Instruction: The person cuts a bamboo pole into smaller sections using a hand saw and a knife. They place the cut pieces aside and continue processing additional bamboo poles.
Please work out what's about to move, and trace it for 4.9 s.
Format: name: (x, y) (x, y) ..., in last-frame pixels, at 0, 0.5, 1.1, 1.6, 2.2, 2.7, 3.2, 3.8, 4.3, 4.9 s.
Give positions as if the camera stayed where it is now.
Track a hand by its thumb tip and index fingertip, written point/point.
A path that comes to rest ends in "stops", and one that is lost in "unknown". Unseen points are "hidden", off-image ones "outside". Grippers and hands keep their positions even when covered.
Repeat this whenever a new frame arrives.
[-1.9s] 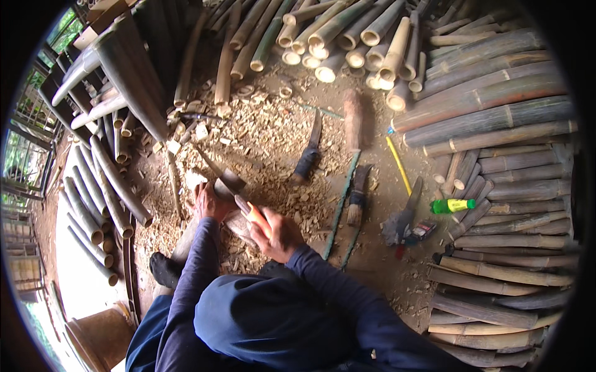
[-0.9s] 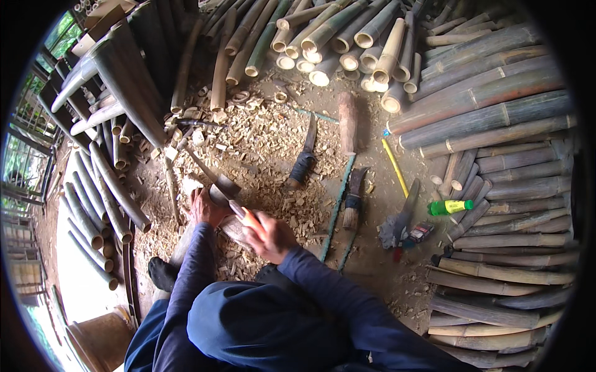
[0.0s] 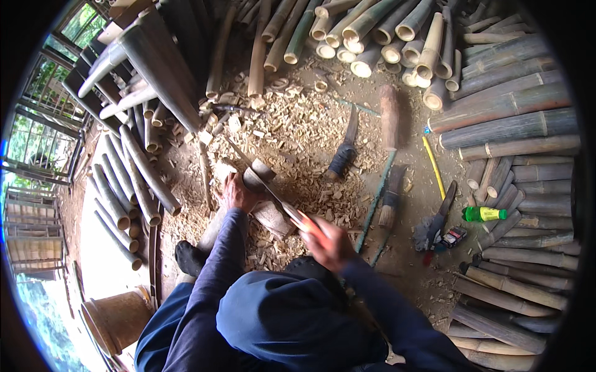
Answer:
hand saw with orange handle: (277, 197) (292, 209) (267, 180) (306, 222) (385, 230) (423, 221) (389, 204) stops
gray-brown bamboo pole: (222, 219) (221, 219) (221, 220) (217, 220) (220, 211) (224, 220) (227, 227) (229, 234) (229, 237) (222, 235)
dark purple-gray bamboo pole: hidden hidden hidden hidden hidden hidden (364, 58) (340, 57) (321, 58) (309, 127)
left hand: (270, 195)/(246, 175) (267, 196)/(246, 178) (271, 198)/(244, 173) (266, 196)/(238, 173) (260, 195)/(238, 171) (168, 209)/(158, 177) (257, 216)/(230, 190) (259, 218)/(235, 189) (262, 216)/(236, 188) (247, 198)/(222, 179)
right hand: (306, 235)/(307, 219) (328, 246)/(326, 229) (291, 211)/(294, 203) (343, 264)/(341, 245) (378, 254)/(386, 228) (382, 259)/(397, 241) (344, 89)/(347, 99) (326, 41)/(338, 51) (329, 65)/(319, 75) (344, 222)/(333, 219)

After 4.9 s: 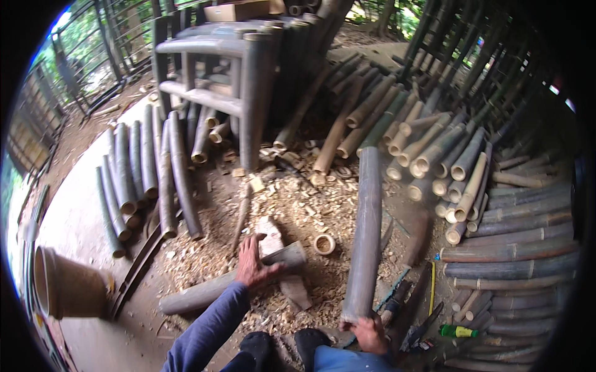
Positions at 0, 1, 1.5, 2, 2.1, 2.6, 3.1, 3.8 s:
dark purple-gray bamboo pole: (366, 232) (242, 309) stops
long thin brown bamboo stick: (142, 260) (142, 260) (142, 260) (146, 286) (143, 294) (124, 277) (215, 276) (215, 281)
left hand: (281, 265)/(264, 235) (164, 310)/(164, 316) (143, 267)/(136, 248) (144, 294)/(140, 286) (149, 300)/(141, 287) (136, 315)/(126, 306) (226, 282)/(222, 263) (232, 283)/(229, 264)
right hand: (363, 317)/(349, 310) (330, 273)/(333, 259) (341, 295)/(353, 282) (334, 298)/(346, 283) (331, 299)/(339, 284) (331, 315)/(334, 305) (299, 341)/(303, 344) (302, 336)/(304, 340)

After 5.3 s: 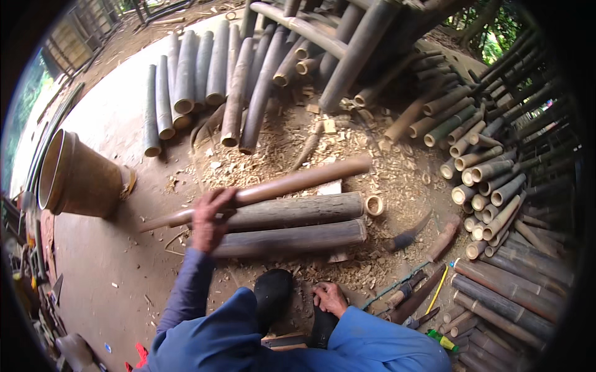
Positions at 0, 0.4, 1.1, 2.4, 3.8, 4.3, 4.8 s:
dark purple-gray bamboo pole: (281, 241) (281, 241) (328, 246) (330, 241) (312, 219) (299, 231) (298, 230)
long thin brown bamboo stick: (256, 194) (162, 217) (159, 213) stops
curved knife with dark wrapped handle: (411, 233) (411, 233) (411, 233) (411, 233) (407, 230) (371, 256) (334, 222)
left hand: (244, 219)/(252, 198) (156, 232)/(150, 214) (276, 277)/(280, 250) (264, 225)/(256, 189) (287, 254)/(277, 227) (299, 253)/(283, 230) (291, 248)/(280, 232)
right hand: (314, 288)/(311, 293) (310, 287)/(307, 294) (302, 294)/(303, 284) (316, 267)/(320, 251) (391, 234)/(407, 238) (372, 273)/(372, 266) (349, 239)/(359, 233)

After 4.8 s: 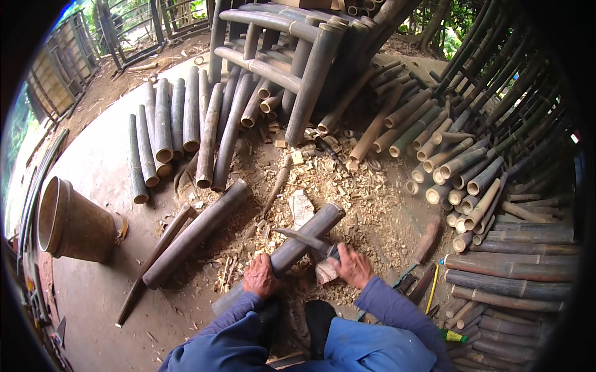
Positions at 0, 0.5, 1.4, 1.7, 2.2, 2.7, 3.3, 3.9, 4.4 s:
dark purple-gray bamboo pole: (282, 257) (285, 256) (283, 255) (294, 242) (276, 250) (256, 269) stops
curved knife with dark wrapped handle: (313, 244) (385, 218) (355, 222) (381, 238) (380, 253) (380, 253) (372, 241) (331, 246) (328, 237)
pale wooden block: (313, 236) (313, 236) (313, 236) (313, 236) (317, 233) (320, 256) stops
left hand: (279, 274)/(266, 261) (276, 268)/(270, 261) (280, 276)/(266, 261) (269, 267)/(261, 244) (289, 262)/(283, 239) (274, 280)/(271, 255) (269, 280)/(267, 260) stops
right hand: (330, 257)/(339, 250) (380, 210)/(384, 214) (350, 223)/(360, 227) (378, 236)/(385, 240) (318, 274)/(338, 253) (331, 286)/(345, 271) (367, 269)/(372, 266) (345, 268)/(351, 259) (343, 267)/(350, 256)

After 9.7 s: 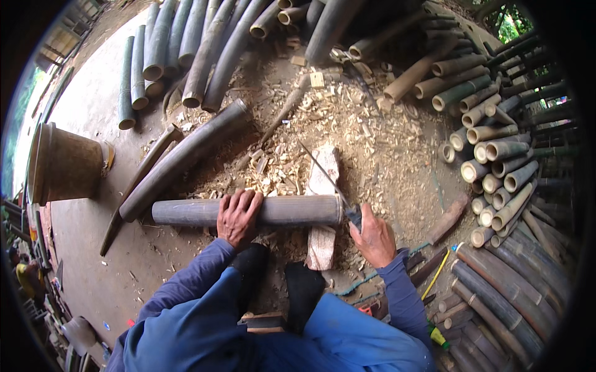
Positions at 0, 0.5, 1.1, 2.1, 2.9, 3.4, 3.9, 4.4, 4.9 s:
curved knife with dark wrapped handle: (336, 189) (344, 187) (342, 191) (339, 185) (346, 191) (341, 194) (338, 188) (343, 189) (343, 201)

